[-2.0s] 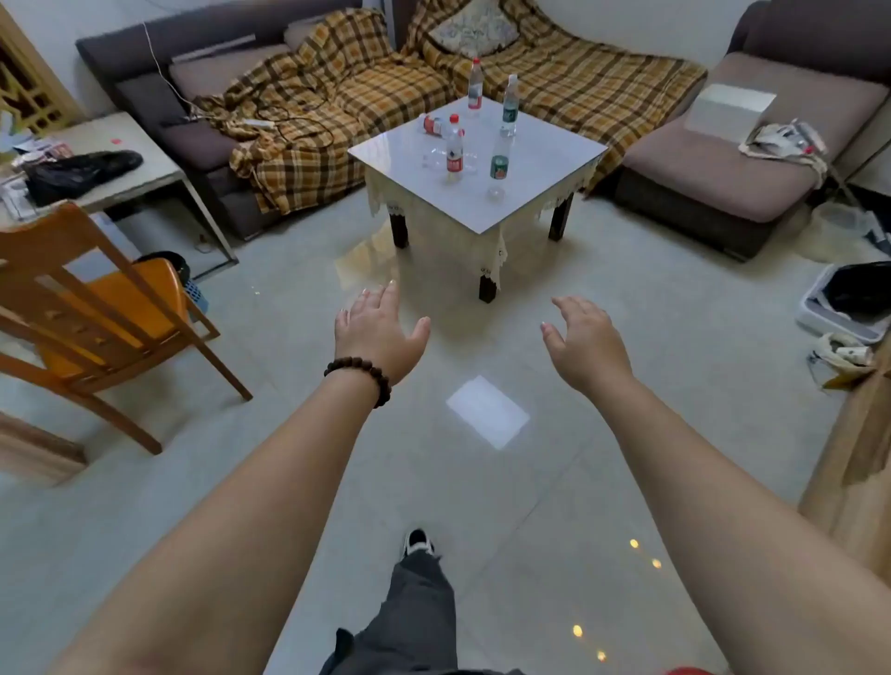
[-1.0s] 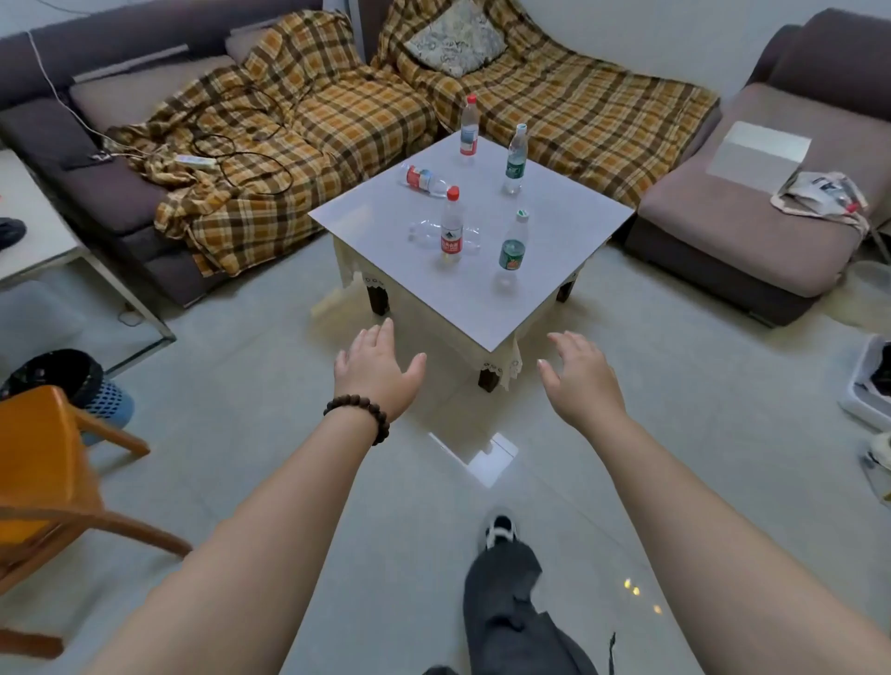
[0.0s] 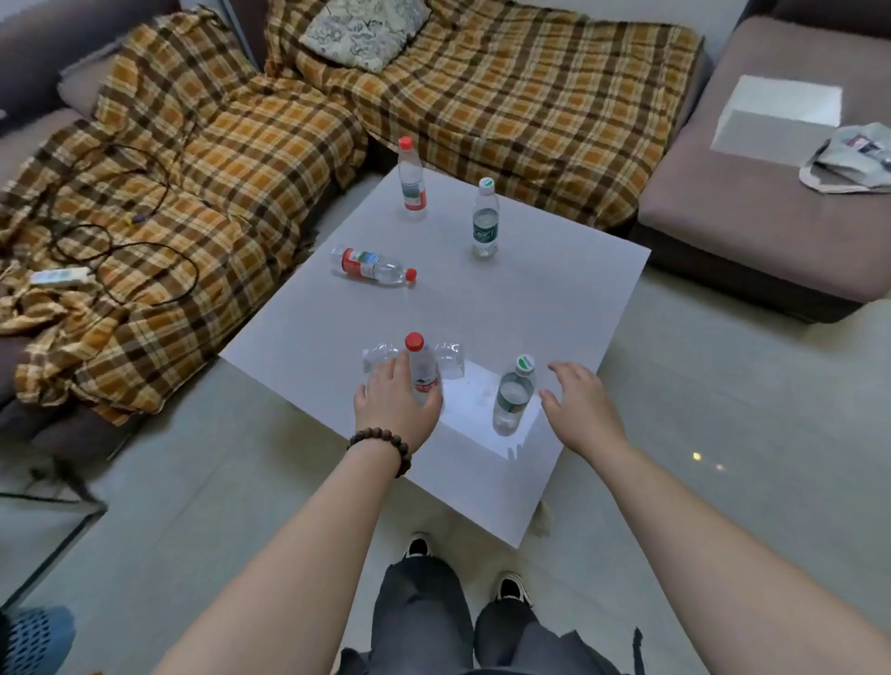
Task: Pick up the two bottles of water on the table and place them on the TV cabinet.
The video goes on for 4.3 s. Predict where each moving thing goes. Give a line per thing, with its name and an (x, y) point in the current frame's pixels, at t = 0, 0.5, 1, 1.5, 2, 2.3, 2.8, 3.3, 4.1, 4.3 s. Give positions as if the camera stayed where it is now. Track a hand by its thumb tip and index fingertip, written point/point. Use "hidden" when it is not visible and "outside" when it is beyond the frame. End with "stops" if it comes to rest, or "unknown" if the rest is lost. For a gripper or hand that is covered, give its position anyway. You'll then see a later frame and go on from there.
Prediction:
red-capped water bottle with red label: (420, 367) (420, 367) (420, 362) (462, 345) (677, 458) outside outside outside outside outside
water bottle with green label and white-green cap: (514, 395) (514, 395) (516, 387) (551, 384) (787, 616) outside outside outside hidden hidden
left hand: (433, 380)/(401, 347) (414, 350)/(380, 323) (432, 369)/(420, 338) (474, 354)/(464, 322) (708, 496)/(699, 444) outside outside outside outside unknown
right hand: (547, 387)/(553, 363) (508, 385)/(553, 362) (496, 384)/(534, 365) (528, 381)/(557, 364) (757, 600)/(826, 615) outside outside outside unknown

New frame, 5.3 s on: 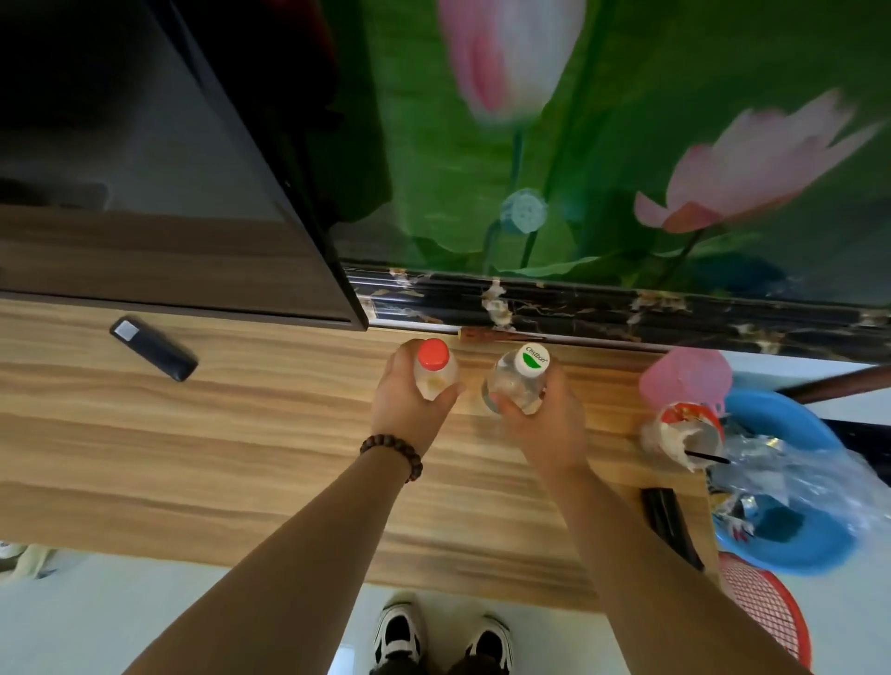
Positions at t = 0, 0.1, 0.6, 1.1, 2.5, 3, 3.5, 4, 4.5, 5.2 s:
water bottle with green label and white-green cap: (514, 381) (510, 374) (504, 362) (506, 362) (506, 362) hidden hidden hidden hidden hidden
left hand: (463, 386)/(431, 348) (464, 379)/(433, 344) (477, 382)/(433, 344) (453, 383)/(389, 336) unknown
right hand: (493, 396)/(522, 361) (489, 389)/(517, 353) (476, 384)/(515, 341) (504, 385)/(548, 338) unknown

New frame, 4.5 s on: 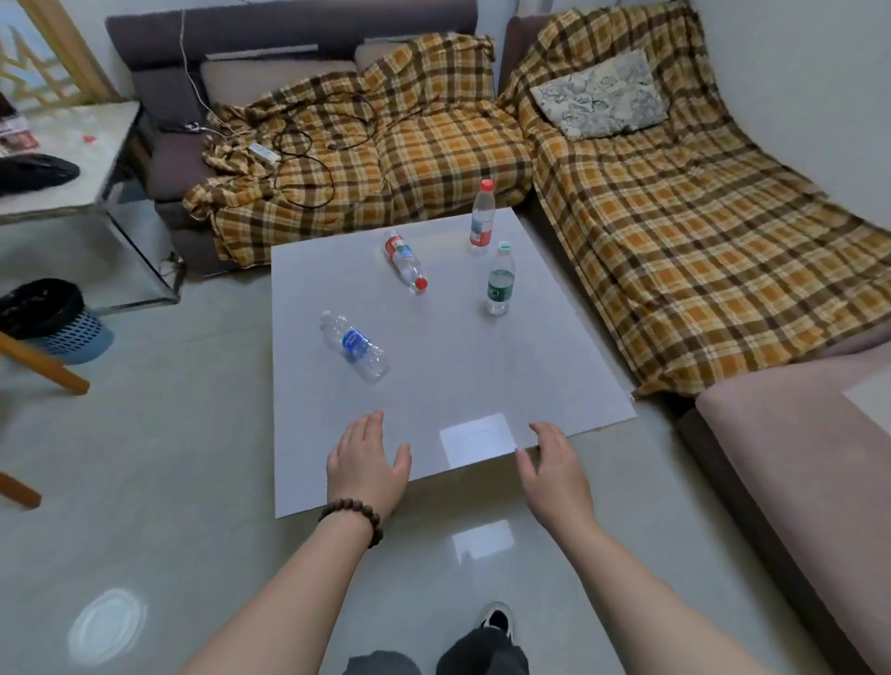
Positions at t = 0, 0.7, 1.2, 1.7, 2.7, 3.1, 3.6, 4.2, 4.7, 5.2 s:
water bottle with green label and white-green cap: (500, 280) (500, 280) (500, 280) (472, 279) (416, 294) (417, 274) (428, 252) (383, 361) (339, 610) outside
clear bottle with blue label and white cap: (355, 345) (355, 345) (355, 345) (355, 345) (345, 328) (361, 296) (369, 296) (350, 456) outside outside
left hand: (400, 438)/(375, 407) (408, 322)/(386, 309) (412, 299)/(393, 290) (390, 311)/(371, 308) (360, 323)/(332, 326) (377, 285)/(342, 281) (390, 293)/(350, 281) (370, 428)/(309, 463) outside outside
right hand: (522, 446)/(534, 422) (503, 304)/(510, 295) (490, 268)/(520, 255) (461, 274)/(470, 262) (407, 296)/(411, 277) (406, 275)/(411, 259) (418, 256)/(420, 237) (382, 371)/(369, 349) (353, 638)/(316, 620) outside

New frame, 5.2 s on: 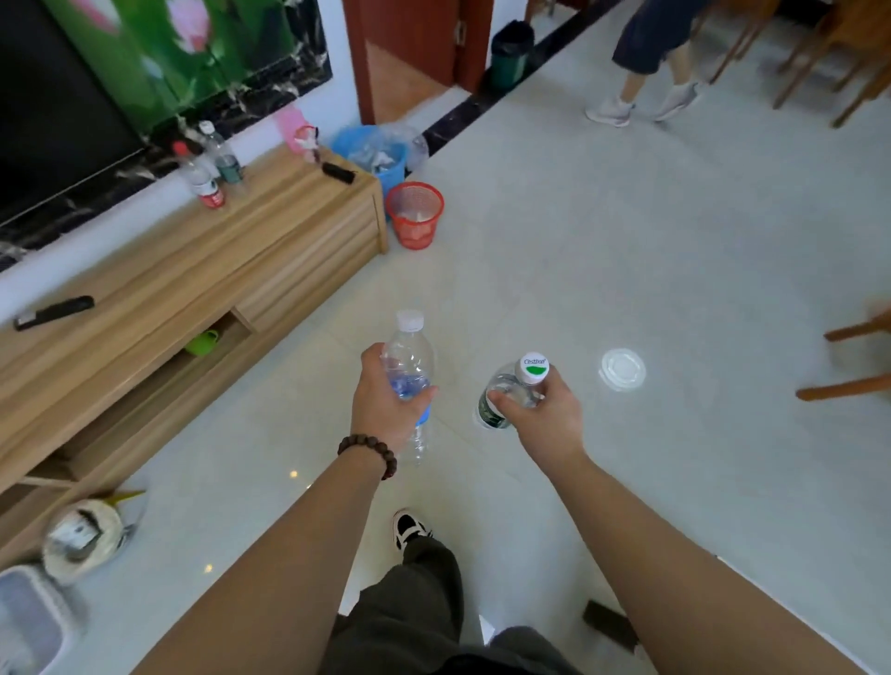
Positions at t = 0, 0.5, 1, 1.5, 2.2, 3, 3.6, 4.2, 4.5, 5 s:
water bottle with green label and white-green cap: (510, 392) (386, 253) (345, 133) (292, 117) (251, 127) (253, 176) stops
clear bottle with blue label and white cap: (409, 381) (300, 275) (269, 188) (234, 165) (215, 168) (228, 202) (224, 195) stops
left hand: (437, 388)/(396, 347) (323, 263)/(277, 250) (288, 165)/(234, 162) (248, 136)/(197, 142) (225, 153)/(190, 149) (239, 190)/(190, 188) (233, 184)/(205, 177) (234, 181)/(189, 183) (220, 153)/(180, 156) (200, 103)/(163, 100)
right hand: (492, 393)/(514, 368) (363, 253)/(381, 232) (333, 132)/(335, 114) (279, 112)/(281, 100) (240, 129)/(241, 116) (246, 180)/(240, 159) (247, 177)/(240, 161) (244, 170)/(243, 148) (238, 133)/(232, 114) (227, 94)/(220, 77)

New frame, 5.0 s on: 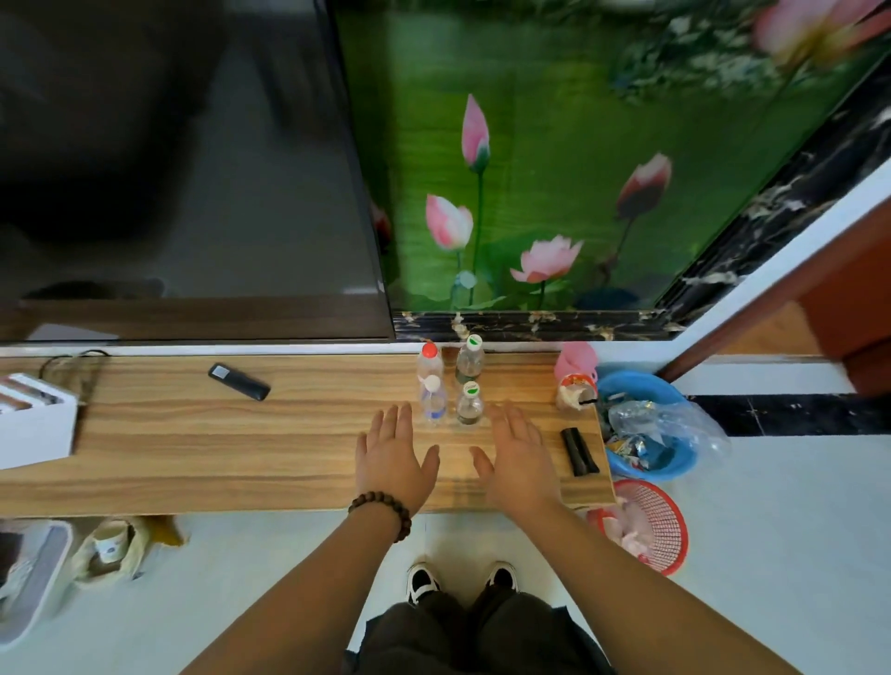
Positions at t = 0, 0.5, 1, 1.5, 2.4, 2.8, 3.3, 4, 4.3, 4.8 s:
left hand: (432, 440)/(401, 397) (437, 507)/(399, 460) outside unknown
right hand: (473, 445)/(491, 401) (505, 509)/(519, 455) outside outside unknown

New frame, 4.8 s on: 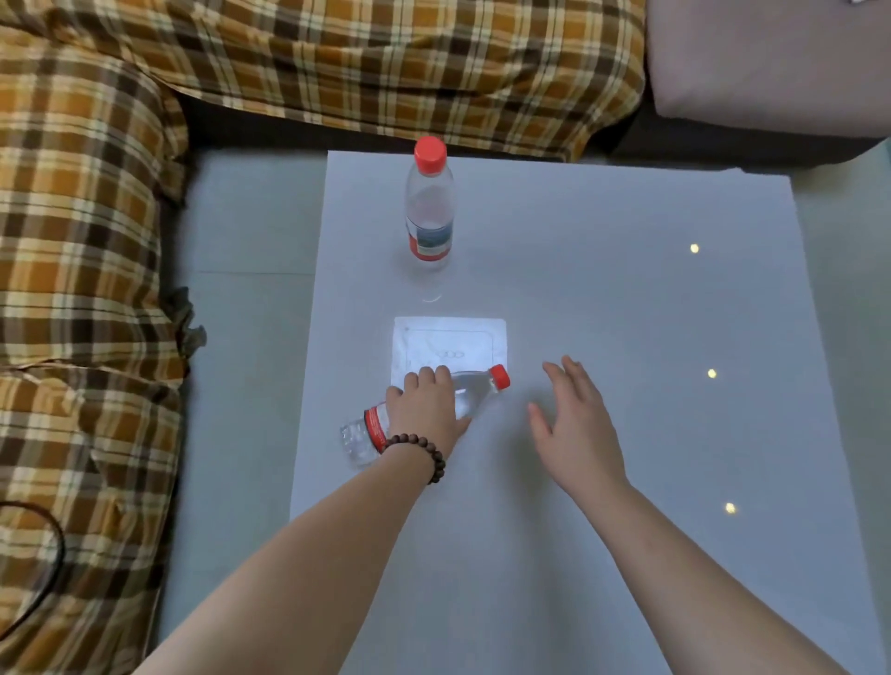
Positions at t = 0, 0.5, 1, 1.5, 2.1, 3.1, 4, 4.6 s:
red-capped water bottle with red label: (425, 412) (344, 361) (319, 402) (321, 394) (592, 588) outside outside outside
red-capped water bottle with red label: (430, 206) (430, 206) (427, 209) (547, 307) outside outside outside outside
left hand: (469, 406)/(440, 376) (375, 361)/(320, 340) (352, 388)/(294, 373) (363, 403)/(285, 375) outside/(655, 618) unknown
right hand: (536, 401)/(548, 360) (415, 219)/(486, 156) (402, 209)/(433, 167) (513, 303)/(569, 240) outside unknown

